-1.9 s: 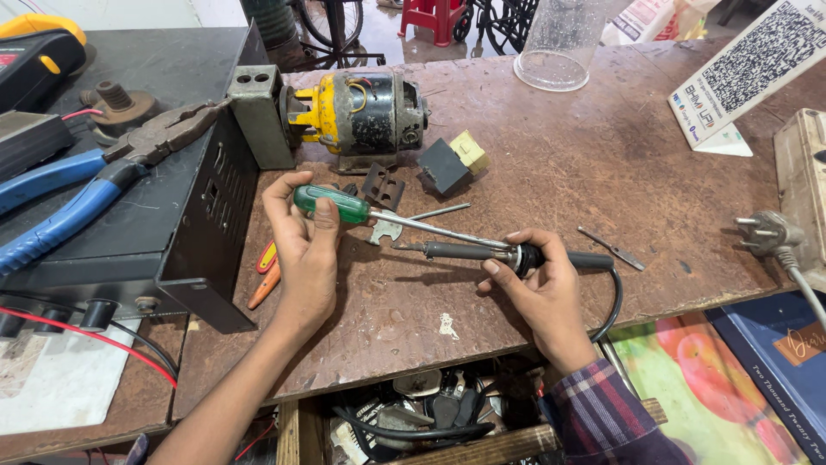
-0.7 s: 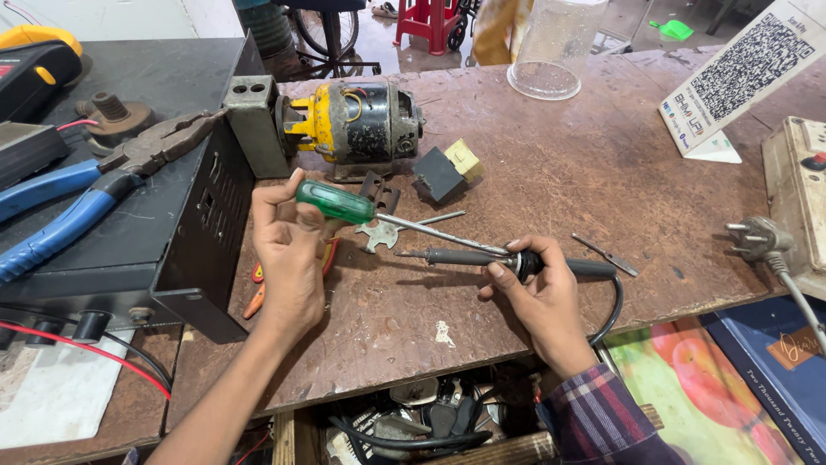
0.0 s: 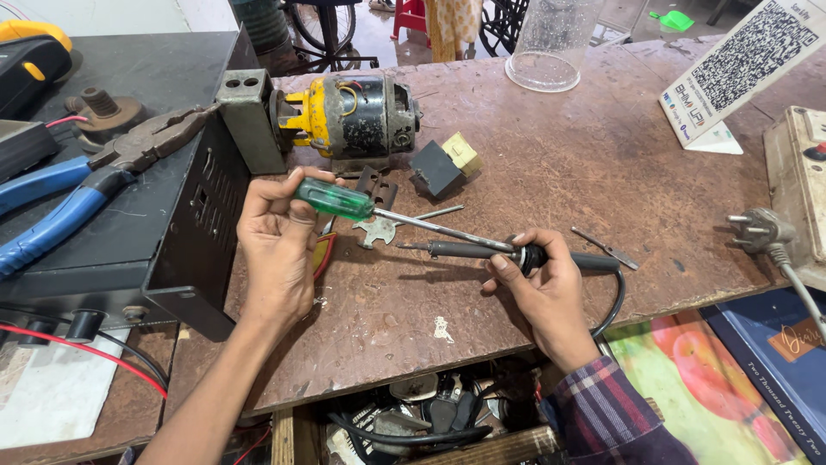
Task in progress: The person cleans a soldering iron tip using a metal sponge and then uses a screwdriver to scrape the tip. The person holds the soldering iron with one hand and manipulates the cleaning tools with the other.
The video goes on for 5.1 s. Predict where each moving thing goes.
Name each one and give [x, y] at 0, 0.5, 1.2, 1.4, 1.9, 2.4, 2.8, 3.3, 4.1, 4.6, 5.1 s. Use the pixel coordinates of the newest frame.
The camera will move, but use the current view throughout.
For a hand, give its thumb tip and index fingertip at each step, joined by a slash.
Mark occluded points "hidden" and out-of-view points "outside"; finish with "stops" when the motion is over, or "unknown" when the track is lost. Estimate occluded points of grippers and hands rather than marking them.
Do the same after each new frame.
left hand: [306, 199]/[303, 183] [326, 201]/[309, 181] [306, 197]/[297, 185] [307, 195]/[299, 189] [304, 197]/[295, 196] [305, 194]/[294, 197] [304, 192]/[294, 197] [309, 197]/[288, 203] [316, 206]/[296, 180] [314, 194]/[300, 201] [315, 198]/[299, 189]

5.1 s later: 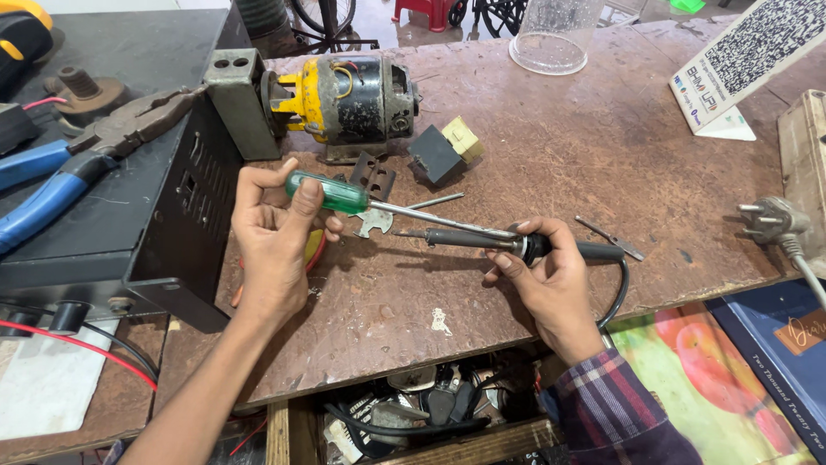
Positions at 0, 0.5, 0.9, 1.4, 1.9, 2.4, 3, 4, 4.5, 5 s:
green-handled screwdriver: [390, 208] [389, 204] [390, 206] [388, 207] [387, 210] [371, 212] [377, 217] [383, 259] [395, 270] [381, 282]
black corded soldering iron: [516, 244] [516, 245] [517, 244] [515, 247] [513, 248] [506, 249] [509, 248] [517, 267] [514, 268] [504, 264]
left hand: [312, 186]/[296, 176] [299, 192]/[291, 164] [305, 199]/[298, 172] [299, 187]/[295, 168] [338, 200]/[309, 160] [315, 189]/[293, 167] [326, 192]/[309, 192] [353, 259]/[356, 257] [336, 299]/[386, 269] [336, 322]/[362, 279]
right hand: [503, 254]/[520, 229] [500, 255]/[518, 228] [501, 257]/[521, 230] [499, 256]/[519, 233] [498, 254]/[513, 233] [494, 255]/[511, 238] [497, 252]/[512, 235] [507, 276]/[523, 255] [504, 279]/[516, 255] [495, 275]/[496, 244]

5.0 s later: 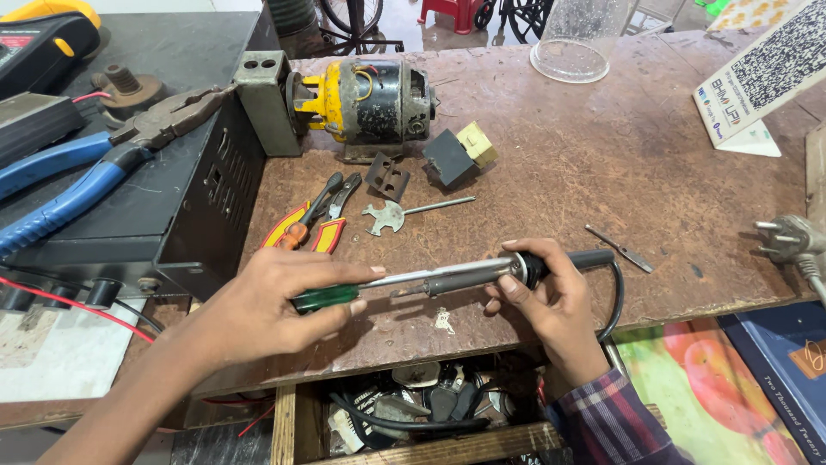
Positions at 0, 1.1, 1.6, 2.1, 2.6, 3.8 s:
green-handled screwdriver: [391, 279] [391, 274] [389, 269] [409, 255] [403, 251] [413, 251]
left hand: [345, 315]/[372, 275] [349, 291]/[373, 271] [350, 283]/[373, 268] [341, 264]/[400, 235] [364, 250]/[380, 240] [386, 256]/[392, 250]
right hand: [504, 279]/[507, 249] [503, 276]/[514, 255] [500, 281]/[510, 258] [511, 274]/[522, 249] stops

